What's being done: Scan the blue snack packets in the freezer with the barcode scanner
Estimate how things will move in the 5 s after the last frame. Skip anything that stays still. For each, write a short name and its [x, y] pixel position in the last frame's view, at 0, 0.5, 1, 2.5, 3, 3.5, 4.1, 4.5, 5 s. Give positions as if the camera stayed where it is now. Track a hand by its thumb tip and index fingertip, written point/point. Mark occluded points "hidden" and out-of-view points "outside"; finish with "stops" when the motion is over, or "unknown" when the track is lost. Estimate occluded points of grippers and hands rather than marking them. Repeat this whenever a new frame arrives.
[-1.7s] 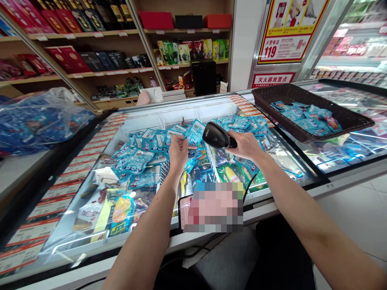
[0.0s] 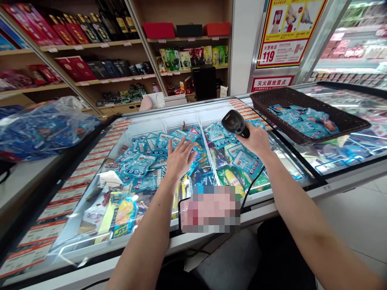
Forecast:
black barcode scanner: [235, 124] [253, 112] [254, 111] [217, 134] [211, 138] [215, 135] [211, 140] [210, 144] [208, 147]
blue snack packet: [246, 160] [246, 160] [244, 159] hidden [185, 145] stops
left hand: [196, 153]/[198, 145] [232, 160]/[237, 147] [247, 163]/[253, 153] unknown
right hand: [238, 135]/[243, 128] [251, 122]/[259, 120] [253, 121]/[259, 120] [223, 143]/[227, 136] [219, 148]/[220, 140] [222, 146]/[224, 137] [220, 149]/[220, 140] [219, 152]/[218, 143] [217, 154]/[216, 146]

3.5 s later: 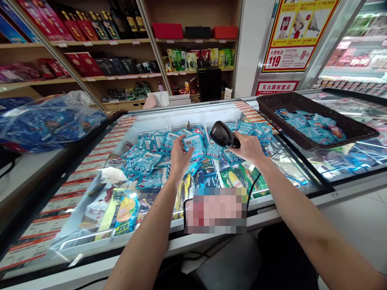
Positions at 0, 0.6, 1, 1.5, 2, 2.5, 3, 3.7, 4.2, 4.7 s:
black barcode scanner: [223, 135] [219, 140] [217, 144] [215, 147] [215, 148] [216, 146] [226, 135] stops
blue snack packet: [194, 146] [194, 145] [196, 145] [195, 145] [195, 146] [195, 145] [189, 146] [186, 145] [186, 145] hidden
blue snack packet: hidden hidden hidden hidden hidden hidden [216, 150] [212, 149] [208, 146] [200, 143]
left hand: [194, 147]/[185, 136] [192, 145]/[187, 136] [193, 145]/[192, 136] [192, 145]/[192, 136] [192, 145]/[193, 136] [192, 145]/[193, 136] [191, 146]/[191, 137] [213, 158]/[207, 151] [208, 156]/[202, 139] [199, 148]/[190, 141]
right hand: [230, 147]/[232, 138] [227, 150]/[228, 141] [227, 152]/[226, 143] [224, 155]/[224, 146] [223, 156]/[223, 147] [224, 154]/[224, 145] [232, 145]/[235, 138] stops

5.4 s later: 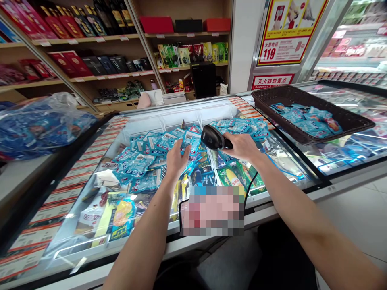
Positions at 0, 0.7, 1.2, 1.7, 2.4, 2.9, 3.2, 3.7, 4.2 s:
black barcode scanner: [215, 139] [212, 143] [211, 145] [211, 145] [213, 143] [219, 135] [225, 126] stops
blue snack packet: [192, 142] [192, 141] [191, 141] [192, 141] [192, 141] [168, 151] [168, 167] stops
blue snack packet: hidden hidden hidden hidden hidden hidden [229, 151] [229, 151] [219, 156]
left hand: [191, 147]/[184, 140] [191, 147]/[184, 139] [192, 147]/[185, 140] [192, 147]/[185, 141] [191, 147]/[185, 140] [190, 151]/[196, 140] [194, 153]/[200, 150] [218, 166]/[226, 154] [217, 162]/[210, 156]
right hand: [223, 148]/[223, 139] [223, 151]/[221, 142] [221, 153]/[220, 144] [221, 153]/[220, 144] [222, 151]/[222, 143] [226, 145]/[228, 137] [231, 138]/[235, 130] stops

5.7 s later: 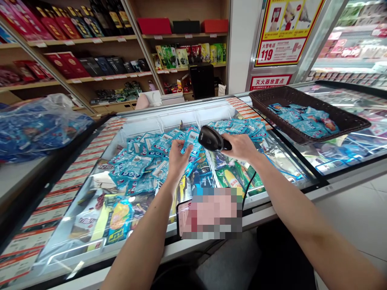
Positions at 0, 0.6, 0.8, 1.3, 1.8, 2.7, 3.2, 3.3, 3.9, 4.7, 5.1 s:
black barcode scanner: [213, 139] [211, 143] [211, 143] [211, 143] [211, 143] [214, 137] [219, 132] [222, 129] [225, 126] [222, 127] [221, 129]
blue snack packet: [192, 143] [192, 143] [192, 143] [192, 143] [192, 143] [184, 144] [169, 148] [161, 147] stops
left hand: [192, 146]/[186, 144] [193, 146]/[186, 144] [194, 146]/[186, 144] [193, 146]/[186, 144] [193, 146]/[186, 144] [183, 147]/[177, 140] [197, 155]/[200, 149] [193, 153]/[195, 150] [199, 153]/[206, 145] [201, 142]/[194, 132] [202, 147]/[190, 131]
right hand: [222, 149]/[221, 140] [221, 151]/[221, 143] [221, 152]/[221, 144] [221, 152]/[221, 144] [221, 152]/[220, 144] [224, 147]/[224, 138] [226, 142]/[228, 135] [228, 140]/[231, 134] [230, 137]/[234, 131] [228, 139]/[232, 132] [227, 140]/[230, 133]

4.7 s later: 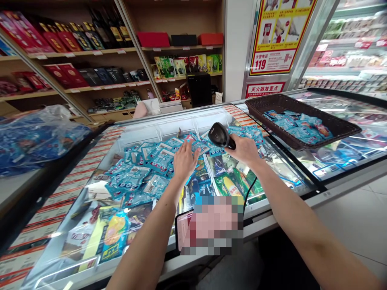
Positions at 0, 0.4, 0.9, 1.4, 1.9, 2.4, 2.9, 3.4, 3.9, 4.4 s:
black barcode scanner: [221, 136] [219, 138] [214, 146] [212, 151] [211, 153] [211, 153] [221, 135] [227, 131] [225, 133] [224, 134]
blue snack packet: [201, 147] [197, 151] [186, 145] [185, 144] [184, 144] [185, 144] [177, 148] [181, 150] stops
left hand: [200, 151]/[193, 141] [201, 155]/[189, 140] [187, 150]/[180, 137] [186, 149]/[178, 136] [187, 149]/[178, 137] [187, 149]/[178, 137] [187, 152]/[187, 139] [189, 154]/[190, 150] [212, 165]/[217, 155] [215, 162]/[215, 153]
right hand: [226, 147]/[230, 140] [225, 149]/[228, 141] [223, 155]/[223, 148] [222, 159]/[221, 152] [220, 161]/[220, 153] [220, 161]/[220, 153] [228, 147]/[231, 140] [230, 142]/[236, 137] [229, 144]/[235, 138] [228, 144]/[233, 139]

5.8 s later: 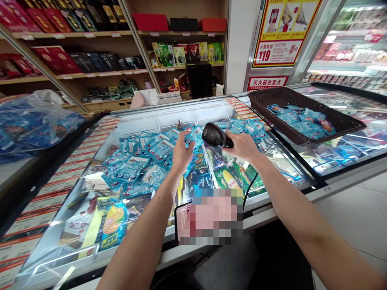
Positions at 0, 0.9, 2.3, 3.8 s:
black barcode scanner: [215, 135] [214, 139] [231, 121] [246, 117]
blue snack packet: [194, 137] [194, 137] [175, 142] [183, 142]
left hand: [194, 142]/[191, 134] [194, 143]/[191, 134] [184, 145]/[186, 144] [217, 128]/[210, 121]
right hand: [224, 146]/[226, 140] [224, 148]/[223, 141] [233, 132]/[239, 128] [247, 128]/[251, 126]

